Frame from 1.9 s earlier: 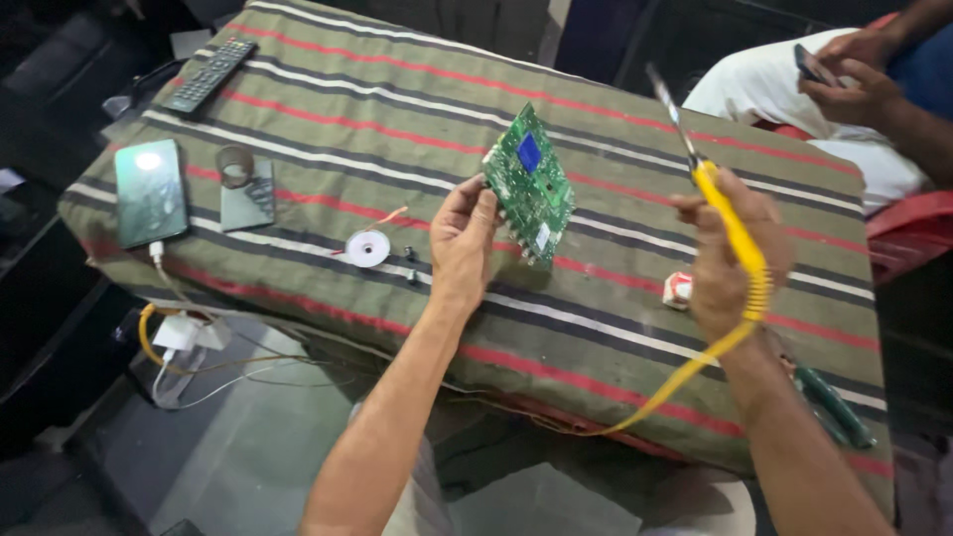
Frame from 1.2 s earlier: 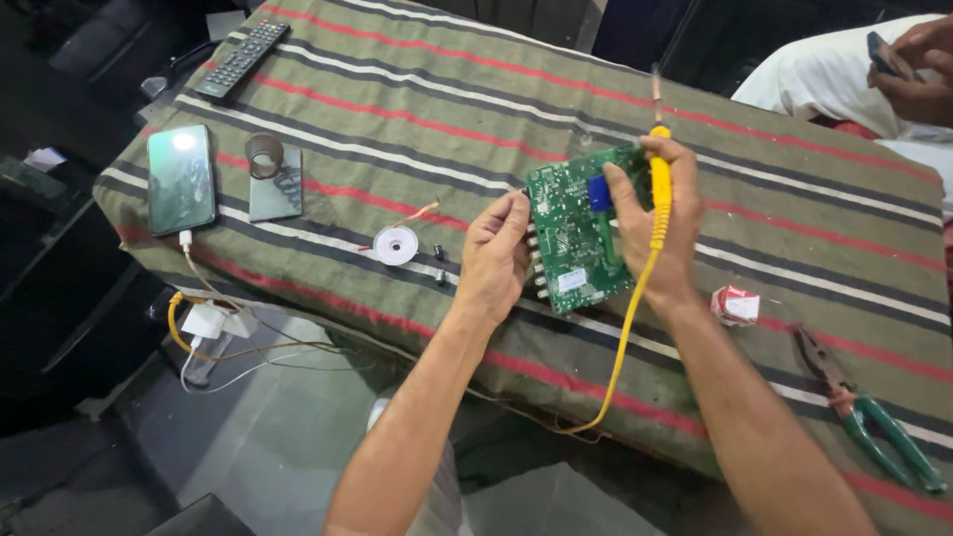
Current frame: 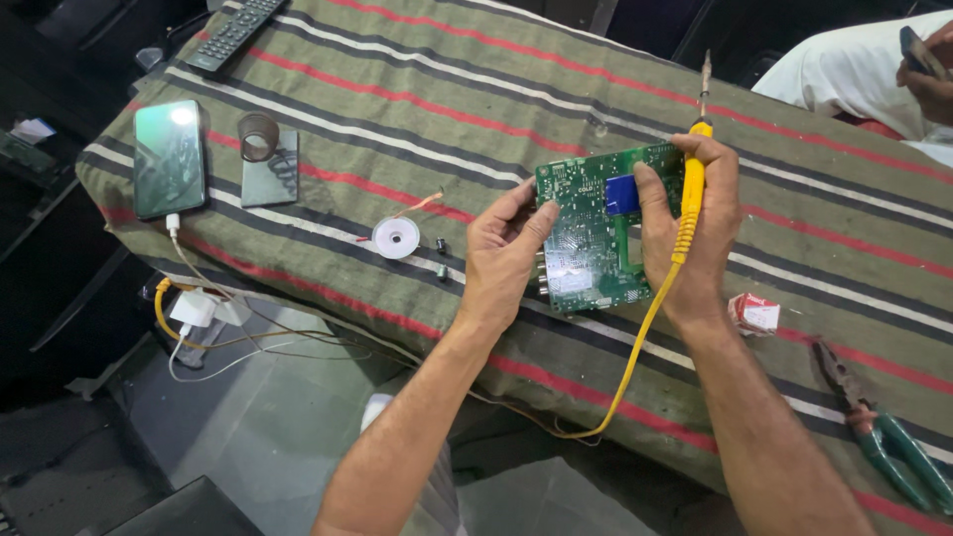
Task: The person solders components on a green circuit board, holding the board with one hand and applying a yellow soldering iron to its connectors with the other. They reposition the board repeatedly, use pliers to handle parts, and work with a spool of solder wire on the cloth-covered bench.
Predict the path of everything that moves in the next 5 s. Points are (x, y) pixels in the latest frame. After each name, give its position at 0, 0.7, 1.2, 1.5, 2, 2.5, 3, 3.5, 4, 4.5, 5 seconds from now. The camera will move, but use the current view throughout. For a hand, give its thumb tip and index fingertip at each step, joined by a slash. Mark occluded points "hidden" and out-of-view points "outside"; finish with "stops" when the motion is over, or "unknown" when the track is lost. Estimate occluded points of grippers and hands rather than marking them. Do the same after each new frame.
green circuit board: (605, 228) (596, 231) (591, 233) (596, 227) (596, 220) (576, 201) (611, 213) (616, 221) (613, 236) (626, 221) (627, 222)
yellow soldering iron: (695, 164) (686, 170) (679, 169) (693, 165) (700, 161) outside (739, 229) (724, 246) (730, 264) (752, 263) (760, 258)
left hand: (553, 208)/(554, 173) (548, 208)/(551, 179) (551, 211)/(554, 182) (559, 213)/(554, 176) (561, 215)/(564, 195) (544, 210)/(540, 190) (574, 286)/(586, 239) (605, 289)/(614, 241) (606, 304)/(617, 261) (630, 309)/(623, 259) (631, 318)/(608, 243)
right hand: (640, 168)/(676, 143) (634, 172)/(667, 150) (630, 174)/(663, 150) (638, 169)/(675, 144) (646, 165)/(682, 140) outside (700, 235)/(699, 211) (657, 259)/(692, 228) (679, 280)/(700, 258) (706, 270)/(728, 248) (711, 278)/(748, 257)

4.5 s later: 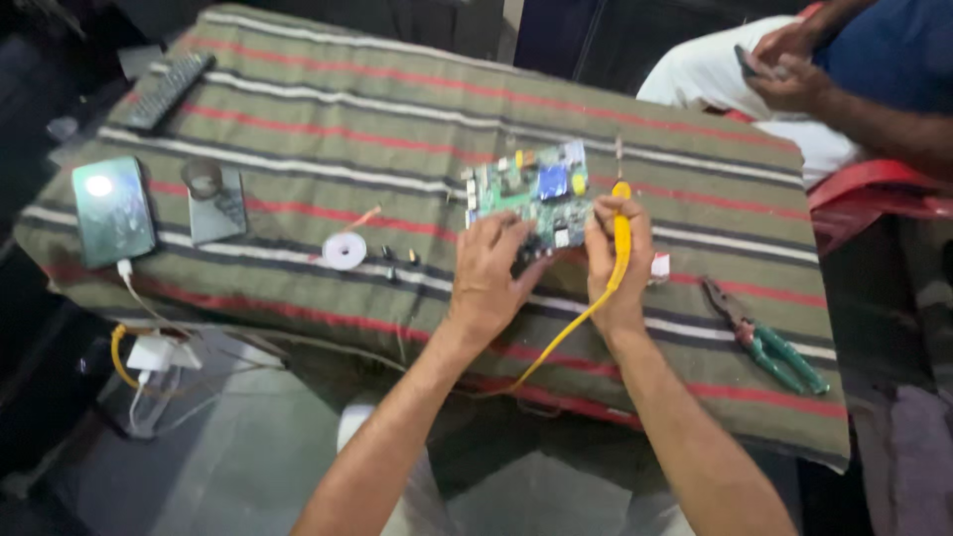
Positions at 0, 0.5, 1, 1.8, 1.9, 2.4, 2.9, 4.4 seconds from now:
green circuit board: (529, 197) (528, 197) (522, 197) (522, 207) (523, 211) (521, 216) (521, 211) (514, 232)
small black and gold capacitor: (412, 256) (412, 256) (412, 256) (412, 256) hidden hidden hidden (515, 226)
left hand: (544, 263)/(530, 224) (545, 269)/(514, 211) (541, 267)/(511, 214) (535, 270)/(507, 228) (489, 259)/(466, 235) (422, 262)/(406, 264) (495, 244)/(495, 226) (508, 231)/(518, 220)

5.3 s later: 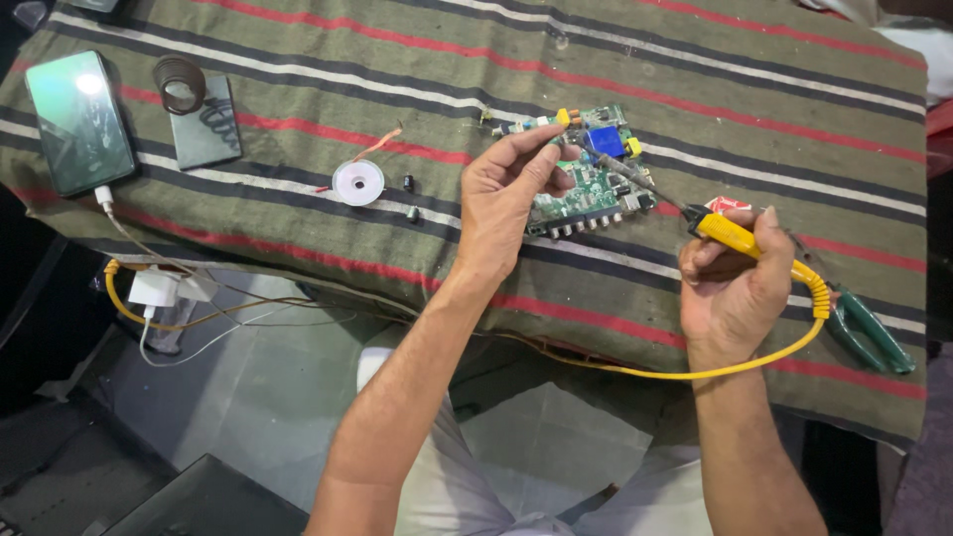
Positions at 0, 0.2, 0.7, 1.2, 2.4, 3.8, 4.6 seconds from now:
yellow soldering iron: (724, 231) (724, 230) (721, 230) (722, 230) (759, 293) (662, 307) (659, 307)
left hand: (550, 152)/(559, 127) (551, 152)/(560, 127) (553, 154)/(562, 127) (553, 154)/(561, 129) (540, 144)/(554, 127) (558, 157)/(568, 139) (563, 161)/(573, 145)
right hand: (778, 216)/(734, 224) (775, 218)/(734, 223) (772, 217)/(729, 223) (773, 215)/(733, 221) (808, 318)/(771, 282) (644, 312)/(643, 311) (641, 314)/(641, 312)

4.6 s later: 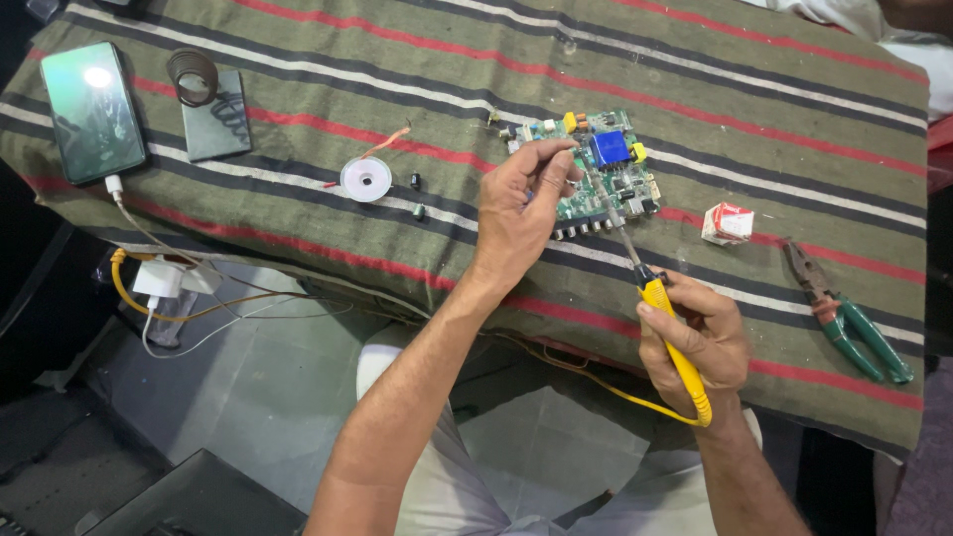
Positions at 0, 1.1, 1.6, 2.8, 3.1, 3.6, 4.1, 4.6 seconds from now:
yellow soldering iron: (658, 305) (654, 305) (657, 304) (651, 266) (522, 215) (281, 105) (276, 111) (247, 143)
left hand: (566, 160)/(576, 145) (559, 154)/(570, 159) (557, 151)/(568, 165) (529, 170)/(519, 151) (350, 214)/(332, 188) (117, 295)/(94, 267) (208, 298)/(186, 269) (271, 313)/(249, 283)
right hand: (641, 313)/(641, 309) (634, 314)/(634, 310) (639, 312)/(639, 309) (630, 297)/(635, 275) (494, 288)/(465, 245) (172, 169)/(158, 126) (137, 166)/(123, 124) (127, 199)/(48, 130)

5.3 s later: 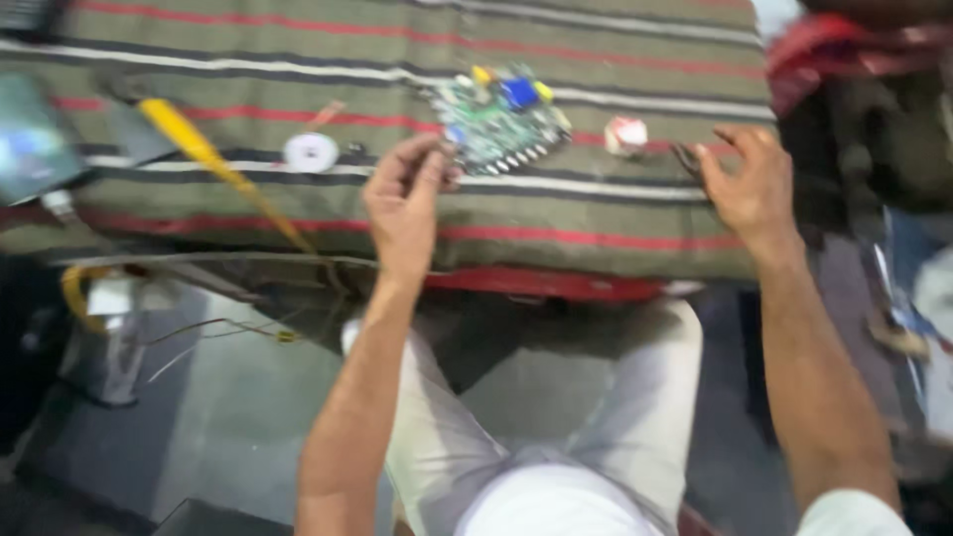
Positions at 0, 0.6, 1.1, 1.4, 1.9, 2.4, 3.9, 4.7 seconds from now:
green-handled pliers: (706, 176) (723, 178) (621, 150) (549, 164) (545, 148) stops
left hand: (435, 158)/(437, 140) (467, 143)/(471, 125) (469, 139)/(475, 118) (468, 142)/(470, 118) (469, 143)/(471, 121) (474, 147)/(474, 123) stops
right hand: (697, 151)/(716, 131) (705, 179)/(724, 177) (611, 160)/(605, 134) (557, 180)/(539, 145) (558, 154)/(534, 119) (548, 154)/(532, 118) (549, 159)/(534, 114) (553, 166)/(541, 130)

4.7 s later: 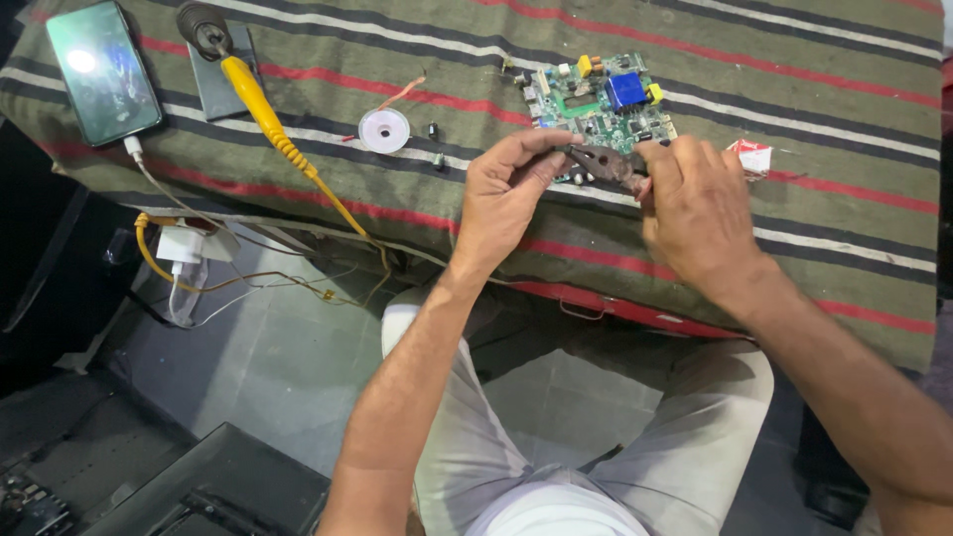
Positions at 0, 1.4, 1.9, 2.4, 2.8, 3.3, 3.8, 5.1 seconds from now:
green-handled pliers: (643, 176) (659, 181) (663, 180) (661, 175) (654, 175) (648, 180) (641, 188) (656, 184)
left hand: (558, 161)/(566, 138) (563, 164)/(579, 149) (567, 164)/(581, 151) (554, 146)/(572, 153) (555, 147)/(571, 153) (556, 147)/(570, 155) (555, 147)/(567, 152) (565, 159)/(576, 165)
right hand: (648, 194)/(643, 151) (665, 181)/(669, 130) (663, 186)/(662, 137) (655, 183)/(663, 123) (652, 180)/(659, 124) (653, 185)/(660, 135) (644, 193)/(656, 147) (656, 186)/(660, 152)

